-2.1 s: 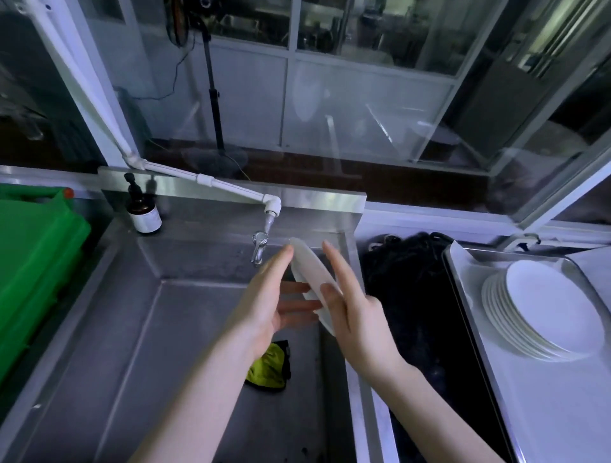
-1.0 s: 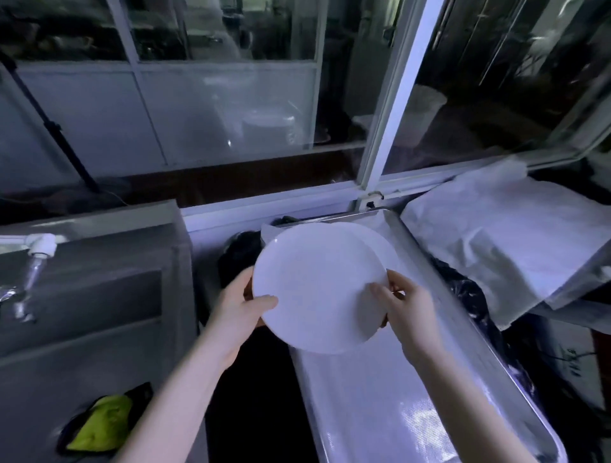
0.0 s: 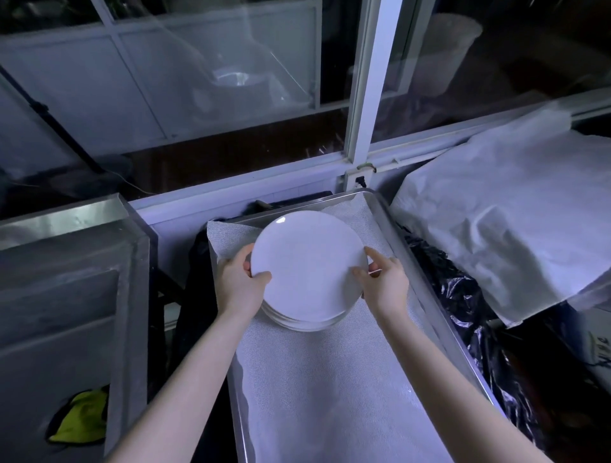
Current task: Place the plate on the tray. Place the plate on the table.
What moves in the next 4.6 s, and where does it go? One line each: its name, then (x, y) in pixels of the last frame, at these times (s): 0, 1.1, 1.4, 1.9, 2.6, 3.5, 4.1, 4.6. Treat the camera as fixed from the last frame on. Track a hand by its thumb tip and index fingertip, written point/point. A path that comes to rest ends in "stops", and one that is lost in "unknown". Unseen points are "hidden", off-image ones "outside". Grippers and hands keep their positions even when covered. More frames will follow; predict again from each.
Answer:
stack of white plates: (304, 323) (308, 268) (308, 269) (304, 272) (327, 335) hidden hidden hidden
left hand: (266, 275)/(261, 244) (289, 270)/(268, 259) (290, 271)/(270, 257) (285, 278)/(256, 259) (298, 336)/(267, 302) unknown
right hand: (355, 269)/(357, 248) (329, 267)/(360, 252) (333, 267)/(353, 255) (331, 269)/(352, 248) (365, 344)/(391, 303) unknown

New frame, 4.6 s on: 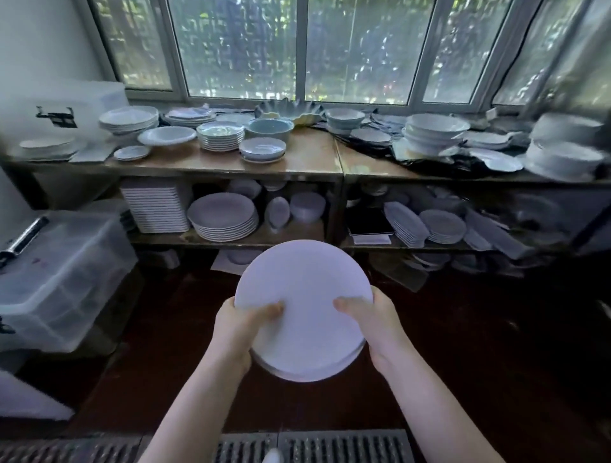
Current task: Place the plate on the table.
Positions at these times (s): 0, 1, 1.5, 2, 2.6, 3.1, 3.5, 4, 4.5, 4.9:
stack of white plates: (304, 309) (334, 151) (330, 143) (325, 144) (324, 144) (323, 144) (327, 136) hidden hidden hidden
left hand: (286, 308)/(265, 295) (325, 155)/(316, 156) (324, 146)/(314, 150) (320, 145)/(311, 152) (318, 149)/(312, 151) (316, 147)/(309, 150) (327, 139)/(325, 133) (434, 175)/(444, 174) (582, 319)/(607, 335) outside
right hand: (335, 303)/(341, 286) (345, 149)/(350, 151) (342, 144)/(344, 147) (335, 150)/(337, 150) (334, 150)/(337, 152) (336, 149)/(342, 155) (359, 148)/(364, 152) (453, 185)/(470, 185) (529, 345)/(572, 381) outside

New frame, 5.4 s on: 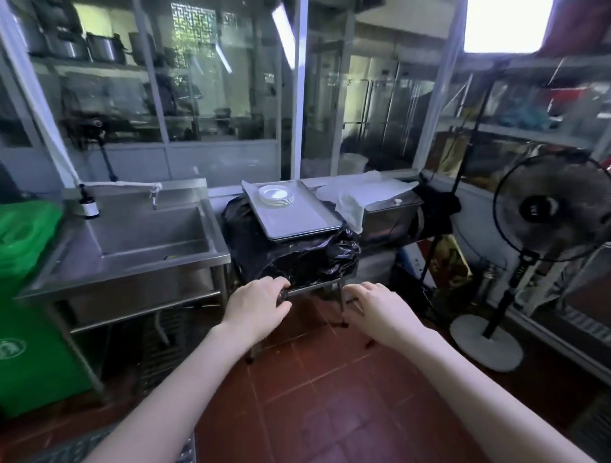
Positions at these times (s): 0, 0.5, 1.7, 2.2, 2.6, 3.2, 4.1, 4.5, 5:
short stack of white plates: (276, 195) (276, 195) (276, 195) (276, 195) (276, 196) (289, 191) (472, 237) outside outside
left hand: (289, 299)/(289, 284) (301, 220)/(301, 211) (278, 188)/(273, 183) (270, 194)/(260, 190) (271, 193)/(258, 189) (283, 188)/(275, 180) (464, 225)/(478, 210) outside unknown
right hand: (344, 312)/(343, 286) (330, 228)/(331, 216) (295, 186)/(294, 181) (284, 192)/(289, 188) (283, 195)/(288, 187) (295, 190)/(304, 183) (483, 241)/(515, 244) outside unknown

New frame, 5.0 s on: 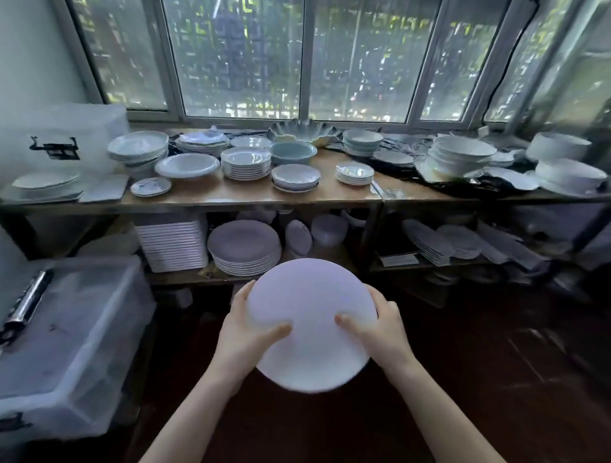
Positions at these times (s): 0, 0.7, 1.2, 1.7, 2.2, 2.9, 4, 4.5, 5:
short stack of white plates: (310, 325) (367, 197) (366, 164) (363, 154) (354, 160) (358, 163) stops
left hand: (291, 326)/(259, 280) (355, 198)/(338, 174) (359, 163)/(345, 153) (358, 156)/(344, 150) (349, 159)/(337, 154) (351, 164)/(340, 157) (352, 163)/(339, 159) (353, 163)/(341, 163) (350, 164)/(336, 164)
right hand: (339, 319)/(351, 285) (382, 195)/(388, 189) (376, 163)/(381, 160) (372, 154)/(374, 150) (360, 163)/(364, 159) (365, 164)/(368, 160) (365, 164)/(370, 163) stops

